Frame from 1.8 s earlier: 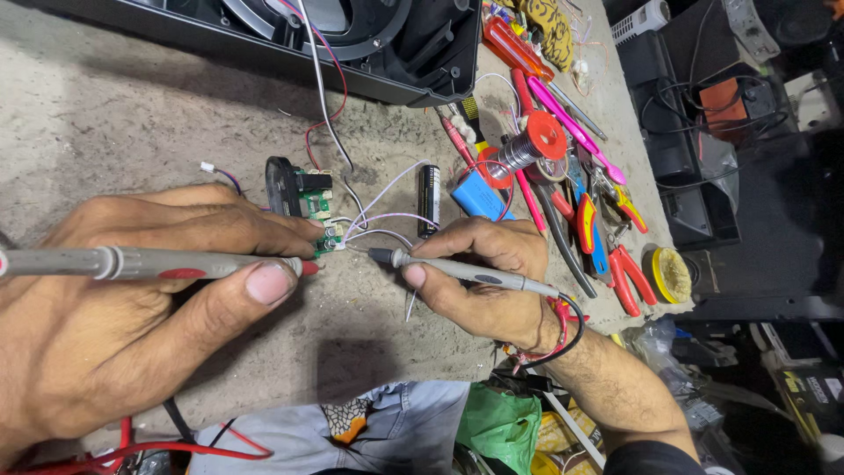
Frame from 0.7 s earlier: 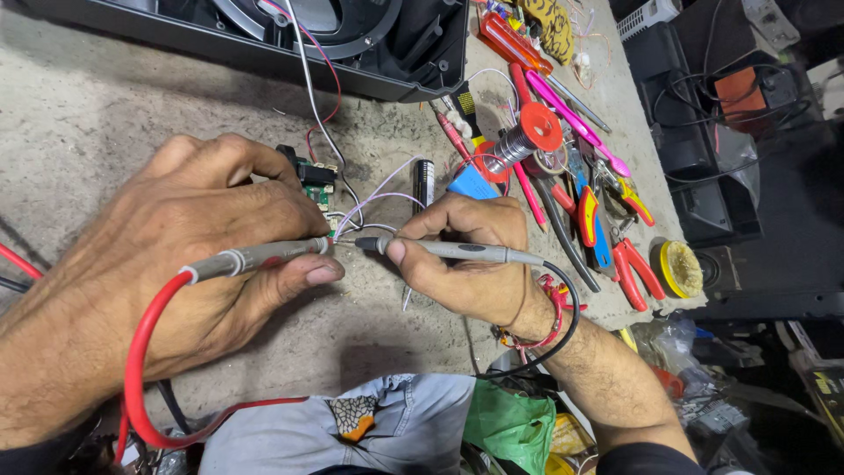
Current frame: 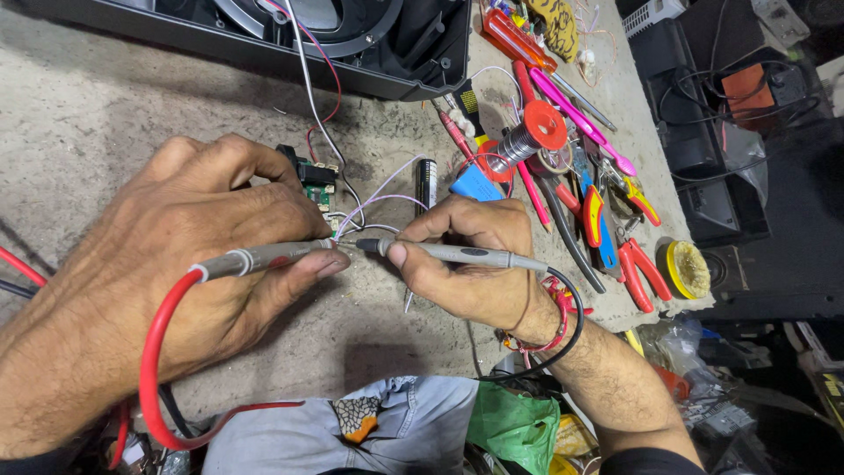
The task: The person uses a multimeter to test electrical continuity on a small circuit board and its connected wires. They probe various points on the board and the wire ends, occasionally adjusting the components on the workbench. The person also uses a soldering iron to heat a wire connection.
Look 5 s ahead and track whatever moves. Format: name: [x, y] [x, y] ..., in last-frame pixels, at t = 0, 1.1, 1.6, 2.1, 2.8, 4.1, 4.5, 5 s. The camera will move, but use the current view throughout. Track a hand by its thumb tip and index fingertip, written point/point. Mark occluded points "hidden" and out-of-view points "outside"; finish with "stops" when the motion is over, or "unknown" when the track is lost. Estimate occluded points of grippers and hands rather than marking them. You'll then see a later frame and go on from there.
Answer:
grey multimeter probe with red lead: [268, 256] [213, 155] [266, 159] [317, 226] [329, 208] [247, 136] [249, 162] [280, 207]
grey multimeter probe with black lead: [455, 253] [457, 260] [452, 266] [451, 275] [462, 279] [447, 283] stops
small green circuit board with black panel and wires: [315, 195] [323, 233] [321, 210] hidden hidden [303, 217] [316, 212] hidden
left hand: [336, 278]/[308, 252] [336, 199]/[312, 214] [327, 199]/[300, 178] [331, 243]/[290, 228] [338, 241]/[299, 224] [328, 175]/[302, 171] [324, 192]/[304, 187] [335, 221]/[301, 214]
right hand: [400, 254]/[413, 246] [405, 257]/[417, 250] [397, 255]/[415, 243] [406, 266]/[415, 245] [414, 266]/[435, 247] [394, 269]/[415, 252] stops

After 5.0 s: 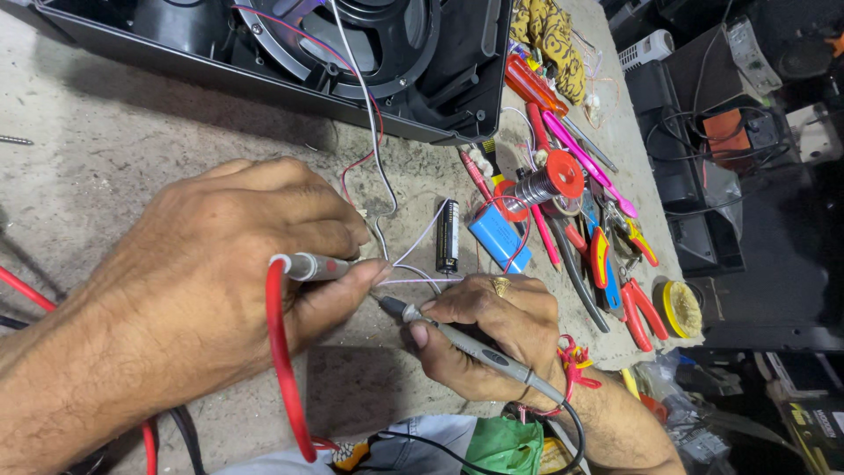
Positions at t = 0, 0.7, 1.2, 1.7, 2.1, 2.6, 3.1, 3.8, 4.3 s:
grey multimeter probe with red lead: [316, 268] [314, 288] [312, 287] [314, 250] [315, 248] [235, 189] [200, 147] [239, 184] [263, 200]
grey multimeter probe with black lead: [470, 346] [470, 349] [471, 352] [469, 346] [471, 348] [452, 363] [449, 368] stops
small green circuit board with black panel and wires: hidden hidden hidden hidden hidden [346, 260] [354, 242] [346, 245] [355, 240]
left hand: [372, 286]/[334, 274] [367, 305]/[345, 271] [360, 311]/[340, 272] [351, 287]/[328, 257] [351, 286]/[329, 254] [348, 234]/[337, 243] [318, 190]/[329, 199] [340, 234]/[328, 213] [348, 246]/[325, 228]
right hand: [415, 328]/[436, 313] [414, 329]/[435, 315] [418, 333]/[439, 319] [424, 325]/[440, 309] [419, 323]/[433, 310] [409, 337]/[427, 326] [403, 341]/[423, 327] [401, 342]/[418, 334] [400, 342]/[422, 334]

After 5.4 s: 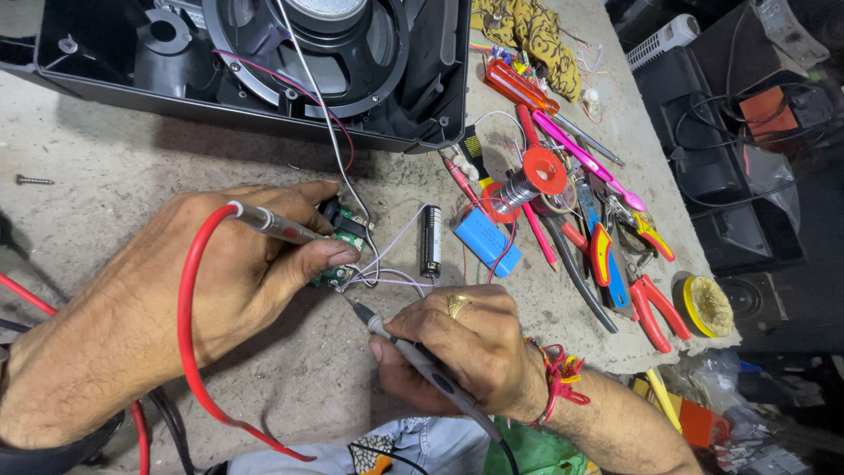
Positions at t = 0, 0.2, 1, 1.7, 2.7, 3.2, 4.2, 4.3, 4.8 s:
grey multimeter probe with red lead: [281, 227] [275, 223] [299, 210] [289, 211] [310, 204] [330, 190] [305, 198] [299, 201] [332, 187]
grey multimeter probe with black lead: [425, 365] [419, 362] [416, 360] [424, 363] [422, 358] [422, 356] [431, 330] [432, 326] [422, 336]
small green circuit board with black panel and wires: [339, 247] [332, 245] [325, 268] [336, 255] [332, 263] [332, 265] [327, 252] [324, 254] [318, 270]
left hand: [325, 260]/[320, 211] [333, 253]/[310, 229] [340, 249]/[306, 239] [349, 242]/[324, 223] [351, 238]/[315, 234] [343, 245]/[345, 228] [346, 236]/[298, 223] [343, 237]/[298, 225] [341, 225]/[295, 217]
right hand: [381, 339]/[397, 329] [381, 334]/[393, 328] [376, 340]/[392, 330] [381, 337]/[395, 328] [380, 332]/[396, 325] [377, 329]/[393, 319] [380, 308]/[400, 309] [380, 311]/[399, 305] [366, 308]/[377, 308]

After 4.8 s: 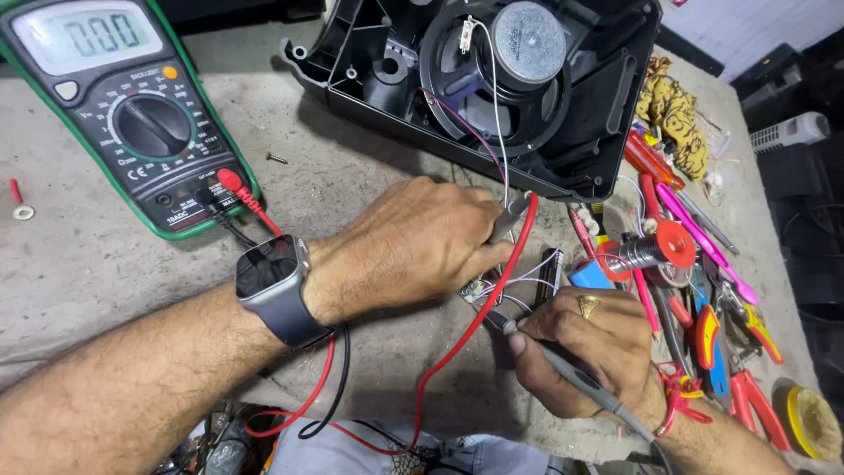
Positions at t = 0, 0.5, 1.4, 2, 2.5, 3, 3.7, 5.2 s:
grey multimeter probe with red lead: [508, 220] [468, 219] [454, 167] [423, 185] [407, 261] [409, 307] [381, 384] [417, 397]
grey multimeter probe with black lead: [564, 368] [561, 376] [558, 374] [558, 379] [557, 378] [555, 376] stops
small green circuit board with black panel and wires: [480, 286] [473, 277] [476, 269] [476, 269] [476, 269] [485, 270] [470, 271] [468, 279]
left hand: [509, 254]/[464, 237] [480, 264]/[432, 244] [521, 210]/[453, 246] [455, 255]/[452, 242] [430, 304]/[443, 289] [450, 320]/[458, 289] [416, 355]/[442, 317] [439, 354]/[442, 328]
right hand: [512, 330]/[527, 332] [517, 336]/[534, 334] [517, 342]/[531, 339] [518, 342]/[533, 342] [516, 343]/[531, 343] [513, 344]/[529, 341] stops

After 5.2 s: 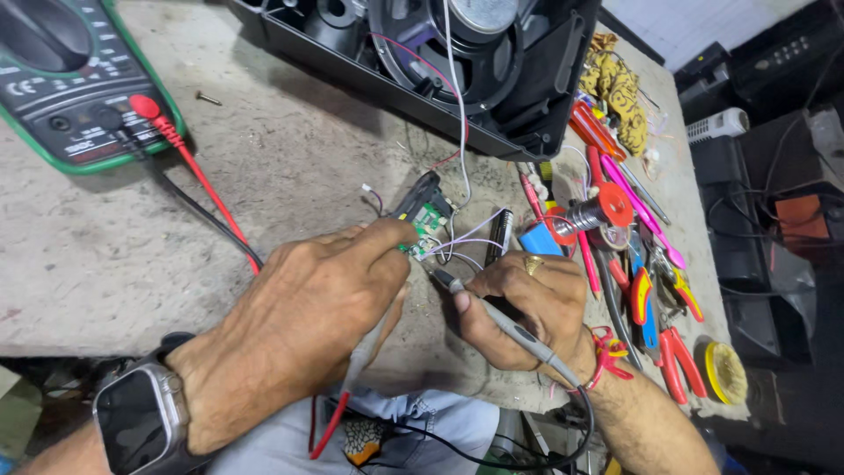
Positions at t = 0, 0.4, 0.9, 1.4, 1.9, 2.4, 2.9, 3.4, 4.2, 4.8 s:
grey multimeter probe with red lead: [368, 342] [374, 342] [371, 335] [379, 338] [366, 346] [363, 333] [353, 332] [349, 330] [359, 317] [360, 314]
grey multimeter probe with black lead: [504, 322] [504, 324] [503, 321] [515, 305] [511, 308] stops
left hand: [392, 298]/[397, 271] [396, 298]/[395, 270] [398, 296]/[401, 254] [395, 293]/[397, 260] [397, 294]/[389, 278] [401, 292]/[383, 272] [392, 285]/[383, 258] [392, 284]/[396, 249] [395, 281]/[408, 240] [381, 282]/[408, 225]

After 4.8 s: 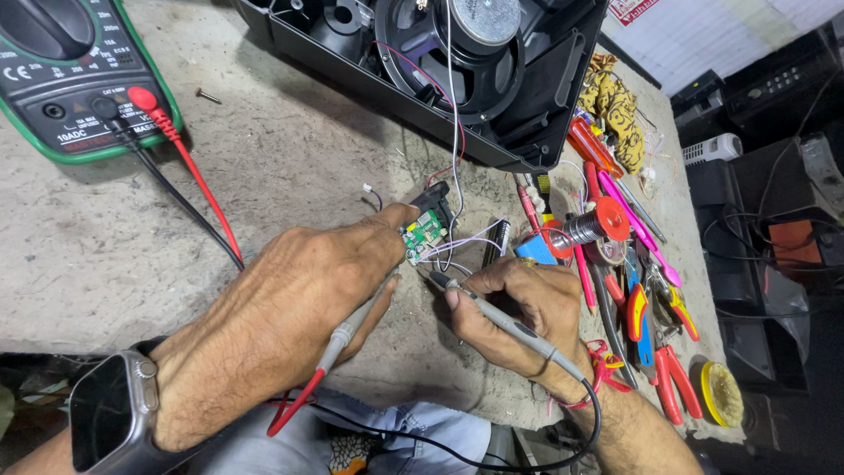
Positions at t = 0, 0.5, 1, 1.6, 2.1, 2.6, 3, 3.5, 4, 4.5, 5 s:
grey multimeter probe with red lead: [353, 322] [345, 323] [337, 322] [328, 312] [322, 316] [309, 304] [340, 297] [344, 310] [304, 322] [325, 327] [351, 322]
small green circuit board with black panel and wires: [425, 230] [424, 229] [424, 231] [421, 231] [421, 230] [423, 226] [437, 217] [445, 224] [420, 222] [428, 227] [437, 220]
left hand: [375, 290]/[404, 234] [384, 290]/[398, 229] [386, 282]/[398, 245] [378, 284]/[374, 269] [374, 288]/[378, 263] [363, 289]/[383, 252] [379, 282]/[395, 251] [396, 290]/[410, 256] [360, 298]/[375, 260] [378, 291]/[401, 250] [399, 313]/[399, 237]

